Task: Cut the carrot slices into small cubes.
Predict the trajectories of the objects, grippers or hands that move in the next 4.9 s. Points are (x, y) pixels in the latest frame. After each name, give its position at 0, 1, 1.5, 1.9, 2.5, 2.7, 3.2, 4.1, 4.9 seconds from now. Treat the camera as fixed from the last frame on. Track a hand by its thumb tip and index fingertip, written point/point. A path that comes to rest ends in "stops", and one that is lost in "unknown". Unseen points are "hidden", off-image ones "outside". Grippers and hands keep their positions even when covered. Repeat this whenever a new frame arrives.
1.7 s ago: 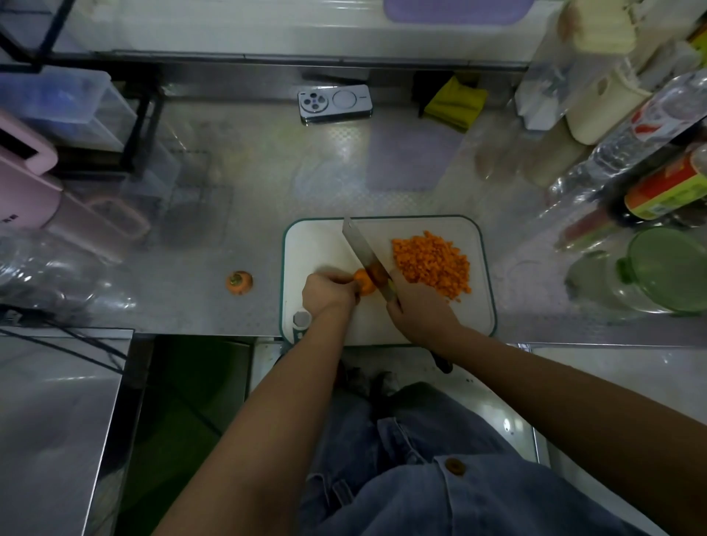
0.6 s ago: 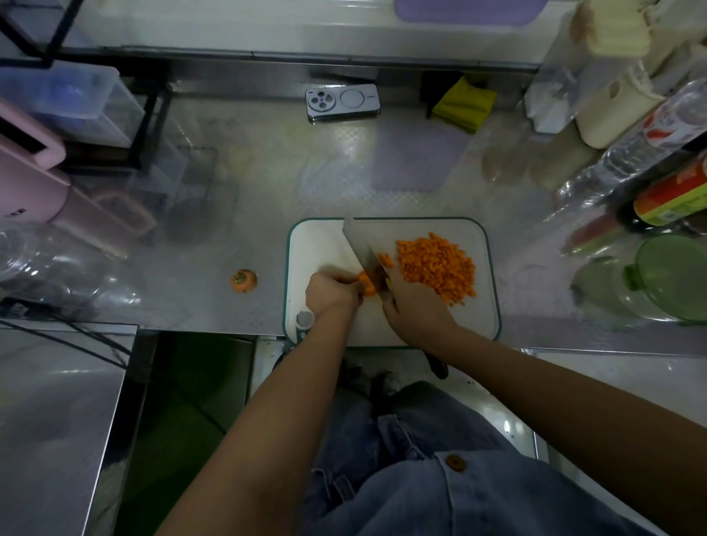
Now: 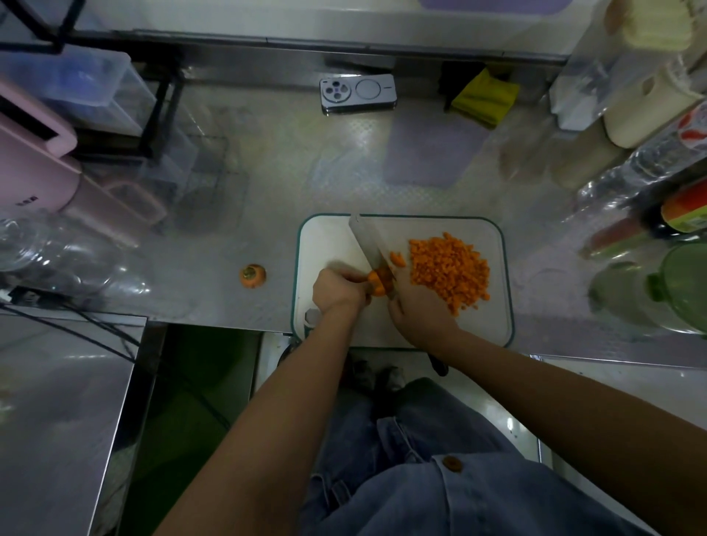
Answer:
cleaver with black handle: (382, 272) (380, 274) (383, 276) (380, 277) (383, 267) (380, 273) (378, 276) (366, 272) (406, 255)
left hand: (378, 285)/(369, 282) (378, 283)/(373, 287) (372, 283)/(367, 284) (374, 284)/(370, 284) (376, 289)/(371, 291) (374, 289)/(371, 288) (370, 283)/(369, 284) (362, 281)/(359, 282) (360, 263)/(354, 275)
right hand: (392, 295)/(392, 266) (390, 303)/(388, 264) (393, 298)/(391, 262) (391, 307)/(389, 282) (392, 286)/(396, 246) (390, 299)/(388, 270) (390, 306)/(389, 285) (378, 294)/(380, 265) (412, 267)/(410, 262)

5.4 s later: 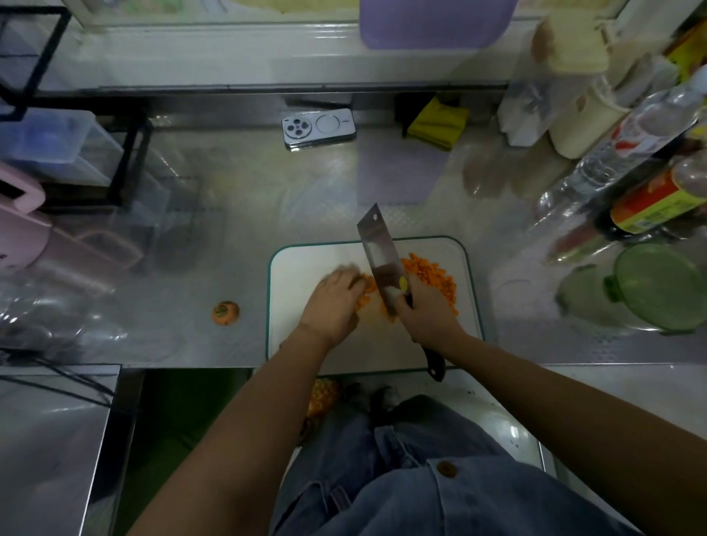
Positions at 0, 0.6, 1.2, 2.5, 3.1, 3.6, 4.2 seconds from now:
cleaver with black handle: (392, 280) (393, 277) (406, 274) (410, 269) (378, 286) stops
bunch of carrot slices: (365, 292) (349, 298) (372, 282) (379, 278) (336, 300) (343, 298) (348, 289)
left hand: (348, 314)/(365, 283) (352, 307)/(342, 284) (358, 277)/(365, 265) (374, 277)/(365, 265) (326, 309)/(328, 274) (341, 315)/(343, 277) (345, 286)/(338, 281)
right hand: (397, 292)/(397, 280) (397, 290)/(394, 276) (411, 288)/(408, 288) (414, 284)/(411, 285) (381, 301)/(384, 294) (384, 306)/(387, 307) (386, 302)/(390, 304)

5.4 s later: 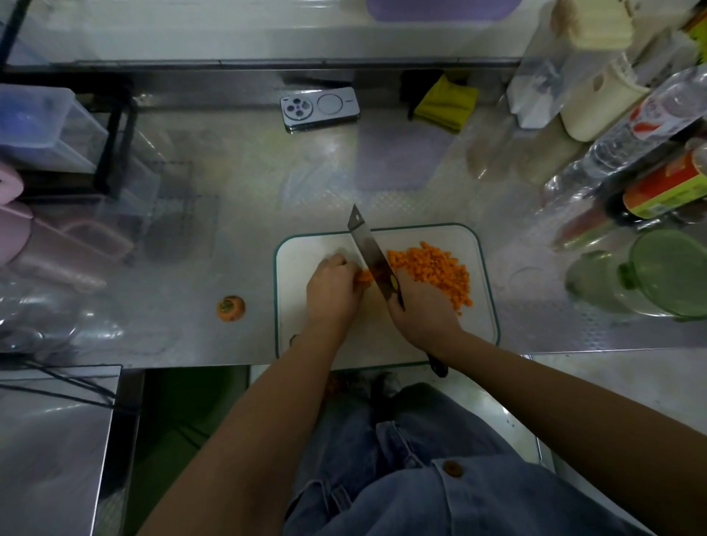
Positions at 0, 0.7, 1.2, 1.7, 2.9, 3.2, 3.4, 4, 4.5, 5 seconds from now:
right hand: (392, 289)/(395, 285) (389, 285)/(390, 269) (384, 285)/(382, 269) (385, 290)/(385, 278) (387, 292)/(388, 277) (387, 284)/(388, 266) (390, 281)/(390, 264) (382, 284)/(384, 261) (384, 288)/(383, 275) (382, 284)/(382, 265)

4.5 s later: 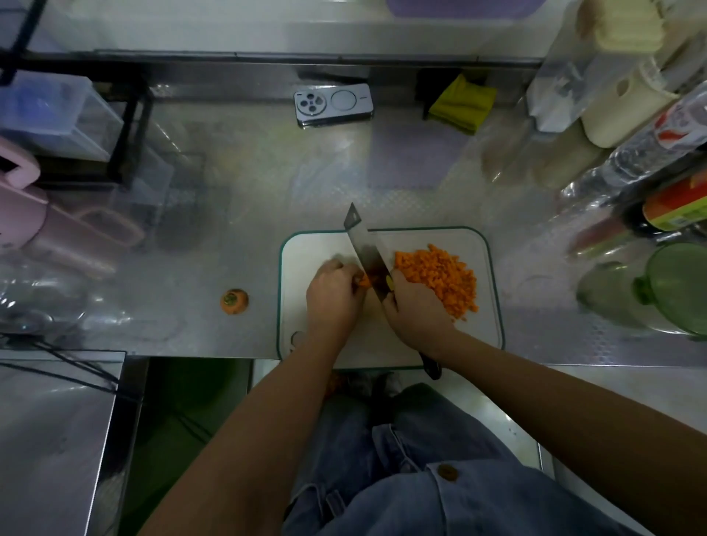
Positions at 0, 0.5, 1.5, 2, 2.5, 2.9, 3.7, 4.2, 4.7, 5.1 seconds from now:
cleaver with black handle: (379, 276) (378, 270) (376, 264) (371, 275) (374, 267) (366, 275) (372, 276) (369, 287) (361, 295) (351, 287)
bunch of carrot slices: (362, 282) (362, 281) (362, 281) (357, 283) (362, 282) (355, 285) (346, 302) stops
left hand: (358, 281)/(359, 279) (358, 280)/(365, 277) (357, 281)/(356, 278) (354, 285)/(358, 284) (357, 278)/(350, 282) (353, 278)/(351, 282) (349, 309)/(335, 290) (343, 306)/(336, 289) (350, 303)/(337, 294) (342, 307)/(339, 303)
right hand: (388, 290)/(387, 277) (386, 285)/(387, 266) (383, 280)/(384, 266) (376, 290)/(377, 281) (382, 282)/(383, 271) (370, 288)/(372, 275) (382, 289)/(385, 258) (379, 301)/(380, 276) (371, 313)/(371, 301) (363, 307)/(359, 295)

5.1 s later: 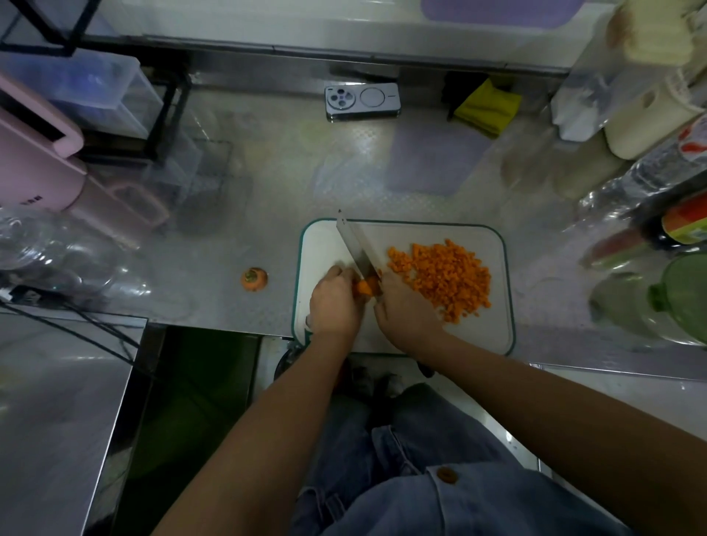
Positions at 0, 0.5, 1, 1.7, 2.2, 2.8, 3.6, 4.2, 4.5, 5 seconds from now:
cleaver with black handle: (368, 273) (383, 272) (367, 279) (369, 281) (368, 278) (365, 279) (370, 282) (372, 281) (367, 281) (374, 275)
right hand: (378, 293)/(375, 281) (391, 287)/(393, 260) (379, 305)/(378, 288) (377, 302)/(377, 262) (376, 303)/(374, 271) (377, 301)/(374, 285) (381, 306)/(383, 298) (381, 297)/(382, 260) (375, 306)/(376, 286) (383, 291)/(385, 264)

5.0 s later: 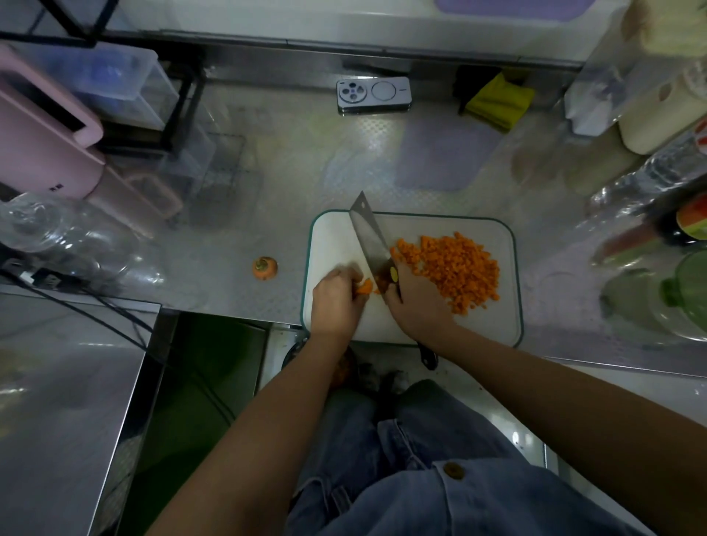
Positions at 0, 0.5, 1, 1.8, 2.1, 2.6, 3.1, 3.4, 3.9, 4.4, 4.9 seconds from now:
cleaver with black handle: (382, 265) (371, 271) (376, 269) (378, 268) (368, 276) (371, 273) (372, 273) (369, 273) stops
left hand: (364, 289)/(359, 279) (354, 293)/(360, 287) (363, 298)/(354, 279) (352, 295)/(353, 290) (355, 290)/(357, 289) (358, 292)/(358, 289) (355, 288)/(358, 287) stops
right hand: (391, 281)/(393, 255) (380, 291)/(381, 274) (384, 284)/(384, 254) (387, 285)/(389, 253) (379, 295)/(381, 292) (382, 289)/(382, 264) (381, 289)/(383, 264) (379, 289)/(380, 269) (378, 289)/(377, 268) (375, 287)/(375, 274) (374, 294)/(376, 275)

